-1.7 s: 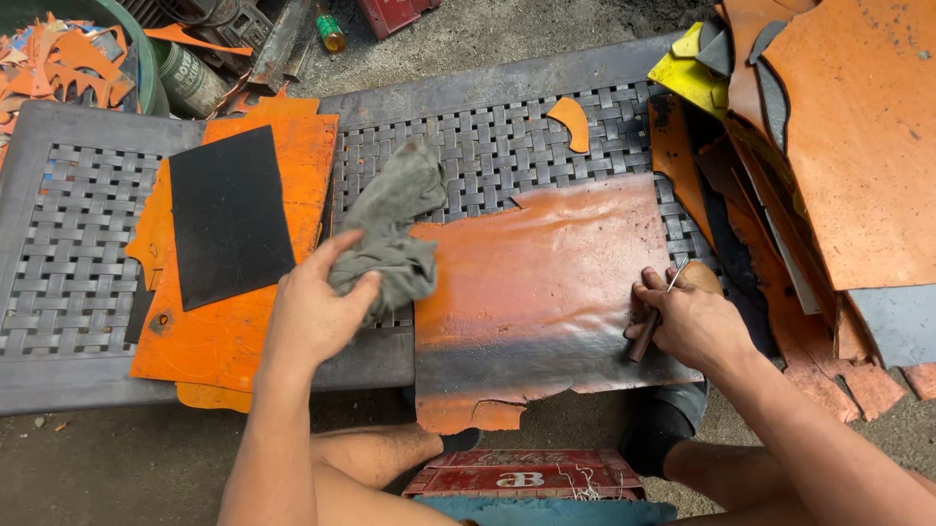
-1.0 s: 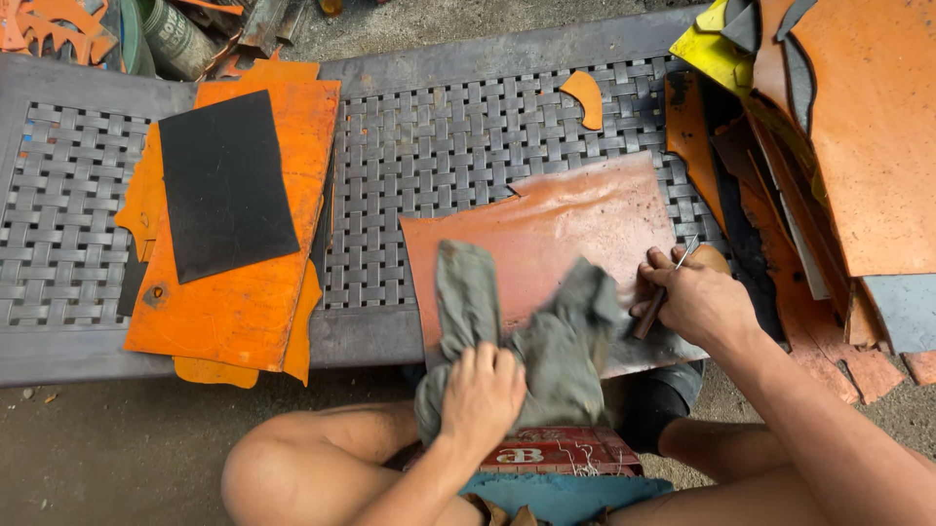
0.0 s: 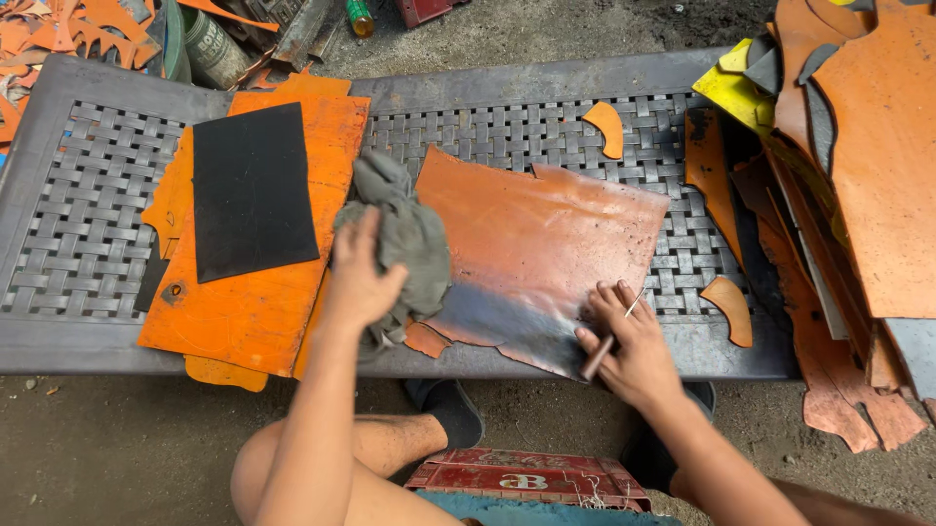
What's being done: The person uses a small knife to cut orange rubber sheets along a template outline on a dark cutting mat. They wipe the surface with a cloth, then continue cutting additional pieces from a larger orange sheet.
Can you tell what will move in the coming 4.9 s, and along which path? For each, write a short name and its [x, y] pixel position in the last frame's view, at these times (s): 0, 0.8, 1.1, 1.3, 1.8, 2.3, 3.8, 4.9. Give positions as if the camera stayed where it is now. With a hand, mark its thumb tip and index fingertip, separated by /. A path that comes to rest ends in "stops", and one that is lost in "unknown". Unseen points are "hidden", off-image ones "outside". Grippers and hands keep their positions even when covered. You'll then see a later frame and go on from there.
grey-green cloth rag: [398, 248] [383, 272] [494, 287] [383, 260] [534, 296] [419, 164] [418, 88] [521, 280]
small wooden-handled knife: [610, 340] [591, 336] [592, 336] [591, 337] [611, 341] [609, 340] [613, 338] [617, 342]
left hand: [400, 261]/[372, 216] [410, 287]/[384, 293] [489, 310]/[465, 299] [379, 267]/[349, 267] [557, 358]/[556, 313] [452, 197]/[444, 176] [438, 116]/[412, 72] [463, 335]/[485, 302]
right hand: [577, 333]/[592, 294] [578, 316]/[586, 292] [578, 317]/[585, 294] [577, 318]/[585, 294] [595, 331]/[609, 298] [593, 317]/[600, 292] [594, 317]/[600, 291] [596, 326]/[605, 301]

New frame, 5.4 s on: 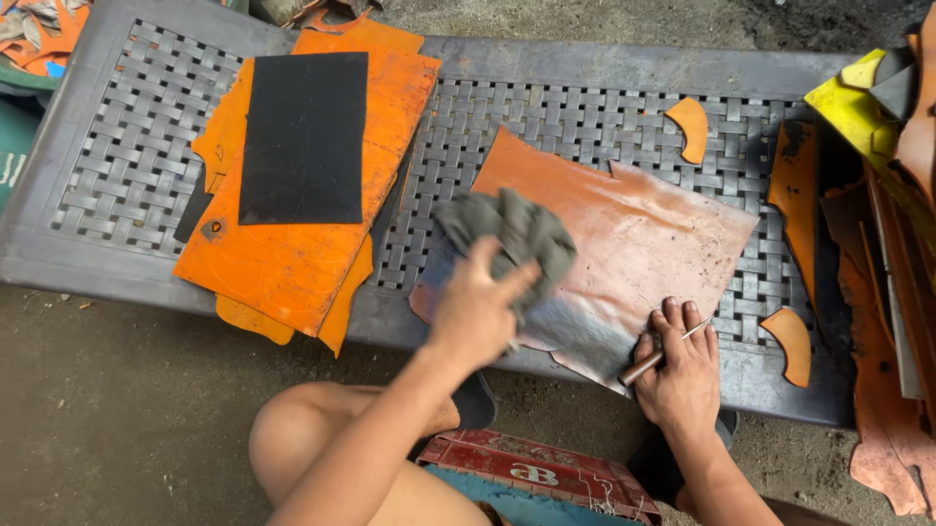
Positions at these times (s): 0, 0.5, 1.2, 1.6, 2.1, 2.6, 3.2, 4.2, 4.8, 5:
grey-green cloth rag: [509, 245] [415, 230] [384, 280] [638, 338] [727, 298] [509, 255] [533, 217] [673, 247] [686, 302] [685, 285]
orange sheet with black stripe: [592, 260] [598, 278] [594, 318] [594, 318] [578, 293] [550, 315] [512, 318] [525, 309] [525, 310] [519, 303]
small wooden-handled knife: [658, 355] [664, 352] [748, 301] [811, 309] stops
left hand: [504, 307]/[532, 272] [444, 286]/[422, 266] [360, 314]/[354, 271] [583, 403]/[606, 342] [553, 310]/[531, 248] [515, 358]/[449, 297] [510, 355]/[445, 295] stops
right hand: [645, 340]/[656, 313] [653, 339]/[662, 311] [757, 335]/[717, 294] [618, 419]/[621, 313] [692, 327]/[756, 281] [494, 308]/[480, 251] [519, 261]/[512, 198] [682, 270]/[686, 212] [687, 343]/[711, 289] [692, 332]/[706, 265]

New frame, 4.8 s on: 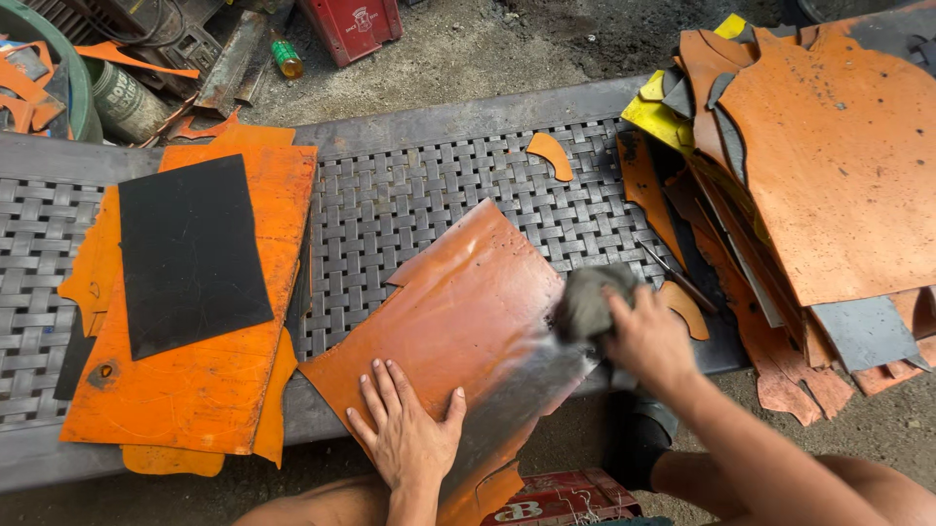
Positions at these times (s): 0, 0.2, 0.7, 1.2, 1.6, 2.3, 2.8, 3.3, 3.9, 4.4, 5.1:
grey-green cloth rag: [592, 307] [585, 292] [568, 275] [437, 269] [436, 257] [427, 261] [390, 300] [497, 207] [590, 243] [468, 331] [469, 329]
orange sheet with black stripe: [461, 351] [454, 346] [455, 345] [459, 353] [459, 350] [457, 344] [483, 321] [452, 351] [476, 334] [494, 302] [493, 339]
left hand: [457, 393]/[383, 360] [456, 391]/[384, 361] [456, 392]/[386, 358] [455, 393]/[384, 357] [459, 392]/[389, 356] [458, 388]/[387, 351] [461, 389]/[385, 352] [458, 390]/[388, 353] [458, 374]/[392, 331] [408, 371]/[383, 329] [508, 382]/[458, 312]
right hand: [604, 342]/[608, 290] [603, 331]/[595, 271] [576, 291]/[575, 250] [456, 299]/[436, 254] [452, 281]/[434, 239] [440, 281]/[426, 243] [394, 338]/[371, 297] [506, 252]/[488, 198] [604, 259]/[618, 208] [463, 383]/[448, 329] [566, 299]/[574, 272]

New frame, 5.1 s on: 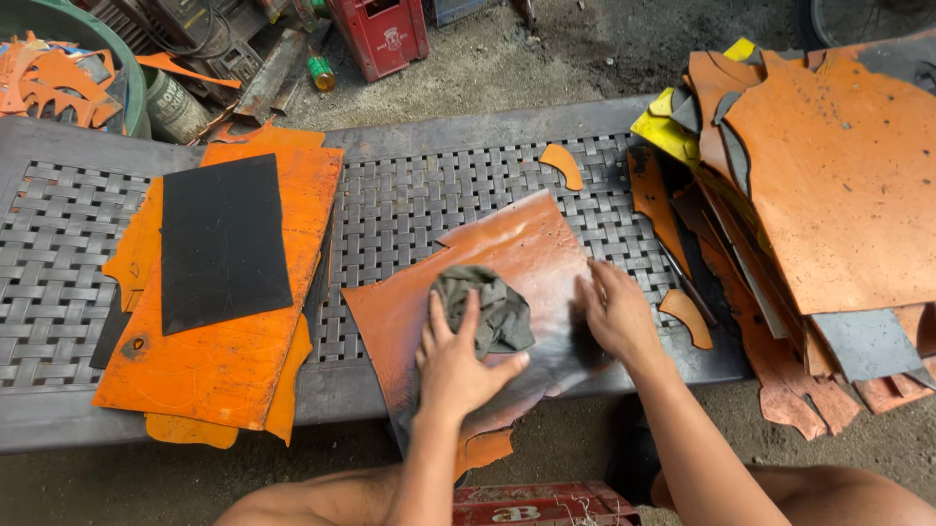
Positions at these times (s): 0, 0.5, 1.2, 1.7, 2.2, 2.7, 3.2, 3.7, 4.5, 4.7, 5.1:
grey-green cloth rag: [483, 307] [413, 307] [365, 279] [510, 276] [548, 344] [346, 353] [370, 347] [535, 311] [399, 278] [366, 183] [386, 180]
left hand: [518, 360]/[472, 290] [425, 345]/[412, 316] [380, 301]/[362, 278] [528, 318]/[509, 281] [552, 401]/[542, 352] [379, 388]/[342, 360] [374, 366]/[345, 336] [450, 363]/[443, 329] [408, 266]/[364, 253] [352, 184]/[293, 182] [398, 291]/[377, 263]
right hand: [579, 284]/[588, 258] [611, 309]/[604, 279] [603, 314]/[598, 284] [606, 309]/[601, 277] [605, 314]/[601, 282] [602, 306]/[598, 276] [602, 304]/[605, 268] [552, 333]/[561, 316] [469, 442]/[449, 400] [511, 399]/[508, 392] [498, 437]/[487, 444]

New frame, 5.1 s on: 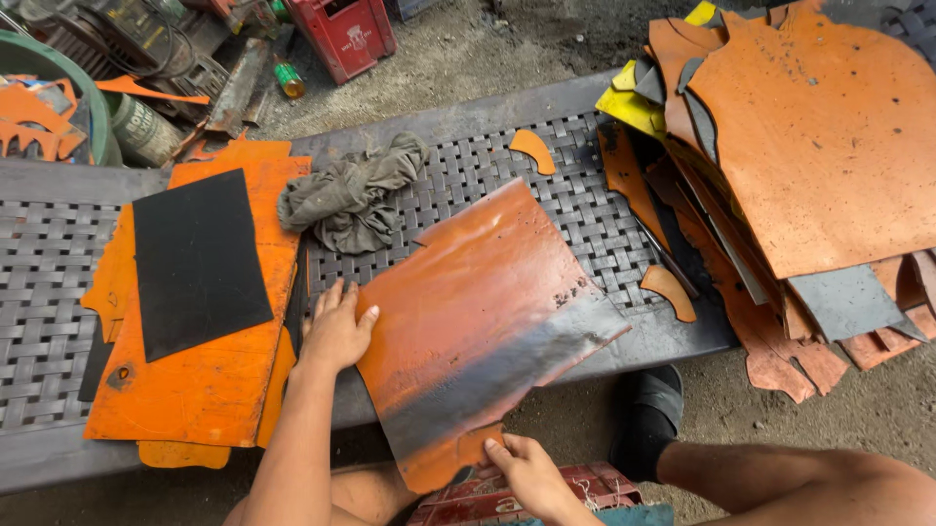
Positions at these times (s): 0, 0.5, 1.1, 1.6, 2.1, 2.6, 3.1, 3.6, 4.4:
orange sheet with black stripe: [475, 324] [583, 331] [590, 321] [534, 345] [527, 361] [527, 368] [528, 354] stops
small wooden-handled knife: [670, 263] [670, 263] [670, 263] [670, 263] [670, 263] [670, 263] [664, 263] [659, 263] [460, 300]
small curved orange template: [671, 289] [671, 289] [671, 289] [671, 289] [671, 289] [660, 314] [430, 323] [432, 306] [401, 292]
left hand: [374, 309]/[352, 284] [490, 376]/[466, 302] [557, 298]/[543, 259] [469, 432]/[423, 413] [474, 485]/[437, 458] [469, 424]/[444, 394] [463, 353]/[463, 353] [445, 348]/[425, 302] [418, 323]/[407, 287]
right hand: [488, 445]/[479, 453] [687, 356]/[664, 369] [716, 354]/[714, 380] [650, 380]/[641, 383] [664, 332]/[692, 328] [669, 330]/[688, 327] [624, 297]/[643, 272] [663, 279]/[661, 245] [446, 318]/[448, 295]

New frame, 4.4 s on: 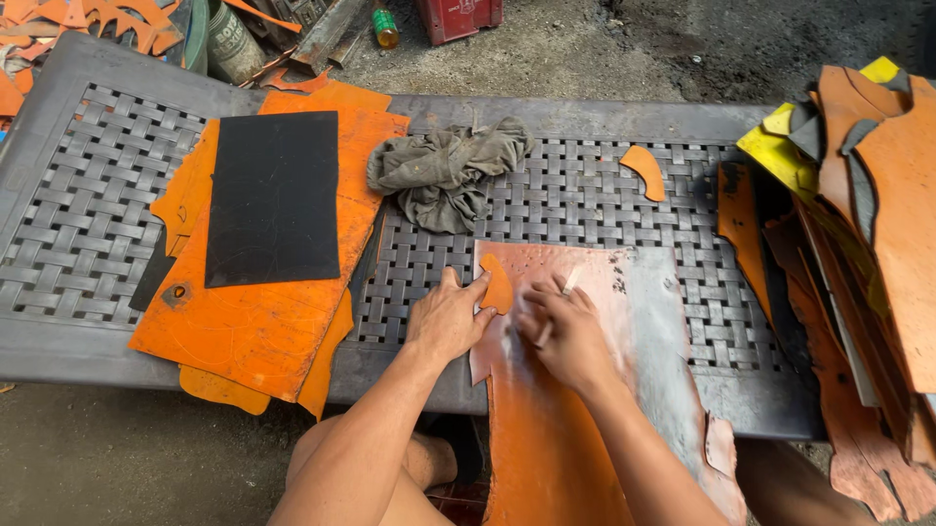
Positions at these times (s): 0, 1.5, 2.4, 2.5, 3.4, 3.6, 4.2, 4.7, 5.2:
small wooden-handled knife: [556, 310] [522, 286] [522, 288] [522, 288] [604, 259] [567, 229] [553, 224] [545, 236] [534, 325]
left hand: [491, 316]/[487, 276] [479, 290]/[487, 263] [455, 282]/[490, 262] [461, 279]/[490, 262] [489, 278]/[490, 276] [487, 279]/[490, 261] [485, 280]/[490, 256] [481, 288]/[485, 286] [485, 292]/[485, 291]
right hand: [523, 320]/[530, 297] [498, 304]/[503, 281] [497, 305]/[504, 283] [498, 305]/[504, 282] [583, 231]/[577, 251] [551, 214]/[538, 224] [532, 211]/[520, 239] [523, 229]/[517, 250] [515, 312]/[508, 327]

